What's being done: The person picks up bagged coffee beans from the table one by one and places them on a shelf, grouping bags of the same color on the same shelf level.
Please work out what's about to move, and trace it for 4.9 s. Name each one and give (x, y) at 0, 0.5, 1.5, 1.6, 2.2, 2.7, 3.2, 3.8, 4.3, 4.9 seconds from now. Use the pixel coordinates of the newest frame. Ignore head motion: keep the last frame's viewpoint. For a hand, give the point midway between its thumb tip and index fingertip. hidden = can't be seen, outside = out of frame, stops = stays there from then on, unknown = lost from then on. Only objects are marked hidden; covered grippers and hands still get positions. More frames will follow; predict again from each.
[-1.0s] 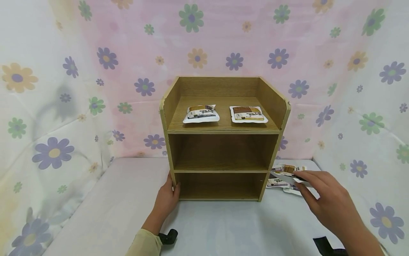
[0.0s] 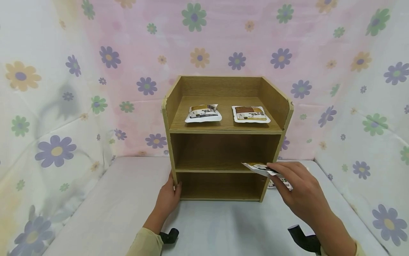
white and yellow coffee bag: (263, 171) (253, 165) (246, 162) (245, 160) (244, 153) stops
right hand: (263, 171) (255, 167) (243, 167) (242, 166) (240, 159) (240, 157) (241, 158) (246, 165) (254, 168) (265, 172)

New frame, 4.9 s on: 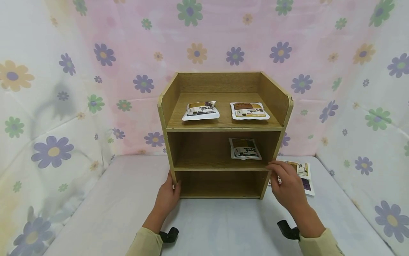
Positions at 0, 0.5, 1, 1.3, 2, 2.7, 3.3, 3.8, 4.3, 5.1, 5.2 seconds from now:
right hand: (265, 170) (275, 172) (280, 173) (285, 173) (296, 173) (300, 174) (304, 176) (303, 175) (302, 174) (307, 166) (307, 165)

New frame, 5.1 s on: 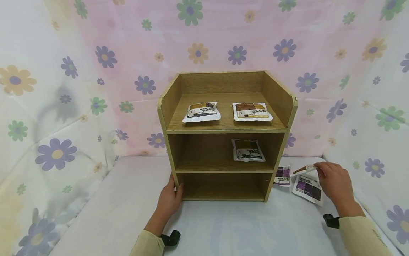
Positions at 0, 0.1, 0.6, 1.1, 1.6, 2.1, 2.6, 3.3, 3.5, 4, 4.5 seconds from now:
white and brown coffee bag: (306, 169) (308, 170) (308, 179) (300, 187) (297, 187) (297, 188) (295, 192) (287, 194) (282, 194) (269, 192) (256, 189)
right hand: (313, 168) (313, 167) (313, 168) (299, 175) (295, 180) (295, 180) (292, 183) (285, 185) (281, 185) (271, 183) (262, 180)

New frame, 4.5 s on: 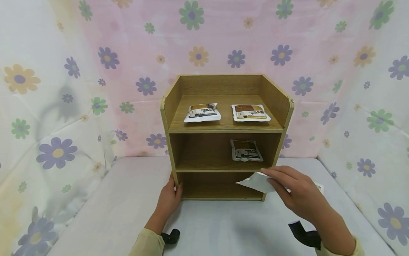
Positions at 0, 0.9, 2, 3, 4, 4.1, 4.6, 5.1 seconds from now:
white and brown coffee bag: (257, 183) (239, 172) (216, 165) (209, 164) (205, 155) (205, 153) stops
right hand: (261, 177) (243, 169) (214, 165) (201, 170) (195, 164) (194, 162) (193, 159) (195, 161)

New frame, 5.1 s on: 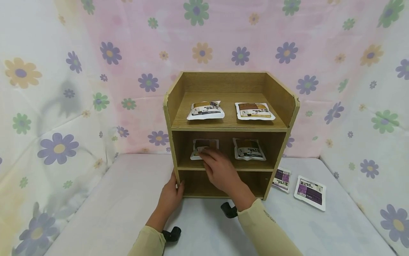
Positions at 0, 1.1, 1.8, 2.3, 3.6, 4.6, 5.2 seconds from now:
right hand: (197, 159) (226, 173) (248, 179) (260, 182) (284, 188) (298, 195) (301, 195)

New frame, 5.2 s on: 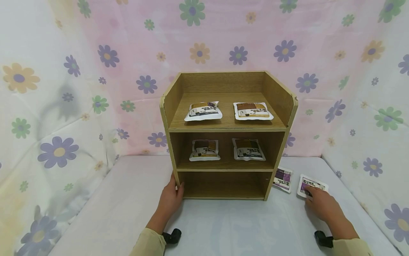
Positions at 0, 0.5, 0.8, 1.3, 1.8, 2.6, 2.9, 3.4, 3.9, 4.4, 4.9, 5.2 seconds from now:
white and purple coffee bag: (313, 189) (311, 190) (309, 191) (306, 197) (298, 202) (276, 203) (267, 203) (253, 200) (240, 197) (227, 194) (219, 190) (215, 188)
right hand: (302, 195) (304, 196) (305, 195) (304, 195) (298, 196) (276, 197) (268, 195) (254, 194) (241, 192) (228, 189) (218, 186) (214, 184)

